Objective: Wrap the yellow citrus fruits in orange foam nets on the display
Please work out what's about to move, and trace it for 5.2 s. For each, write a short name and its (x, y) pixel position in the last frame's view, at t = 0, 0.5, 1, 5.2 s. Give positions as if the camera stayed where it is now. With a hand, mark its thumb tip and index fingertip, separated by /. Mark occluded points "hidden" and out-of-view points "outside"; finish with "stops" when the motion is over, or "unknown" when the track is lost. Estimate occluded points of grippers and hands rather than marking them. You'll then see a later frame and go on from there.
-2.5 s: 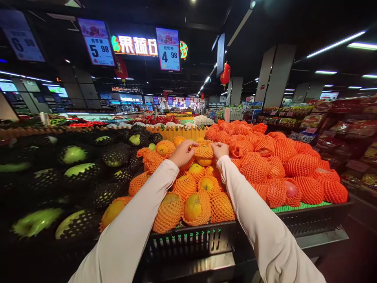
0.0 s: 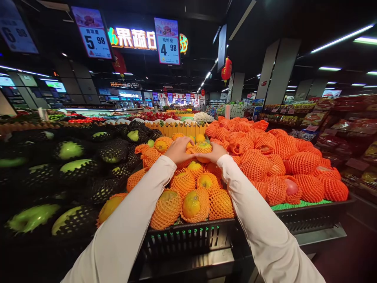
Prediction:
orange foam net: (201, 151) (200, 142) (200, 141) hidden
left hand: (197, 155)/(194, 149) (198, 144)/(194, 139) (202, 150)/(200, 144) (189, 151)/(186, 150)
right hand: (195, 158)/(207, 148) (202, 136)/(203, 140) unknown

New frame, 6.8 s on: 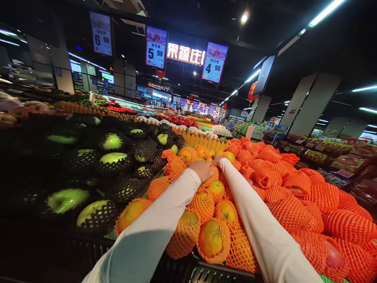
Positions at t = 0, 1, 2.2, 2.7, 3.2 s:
bare yellow citrus fruit: hidden (236, 140) (226, 173) stops
citrus fruit in orange net: (210, 175) (207, 177) (207, 152) (215, 161) (215, 161)
left hand: (214, 170)/(209, 167) (216, 170)/(210, 165) (211, 158)/(201, 143) (207, 162)/(207, 156) (188, 148)/(189, 147)
right hand: (208, 161)/(212, 158) (225, 141)/(241, 135) (218, 172)/(229, 170) (219, 171)/(228, 169) (214, 175)/(227, 165)

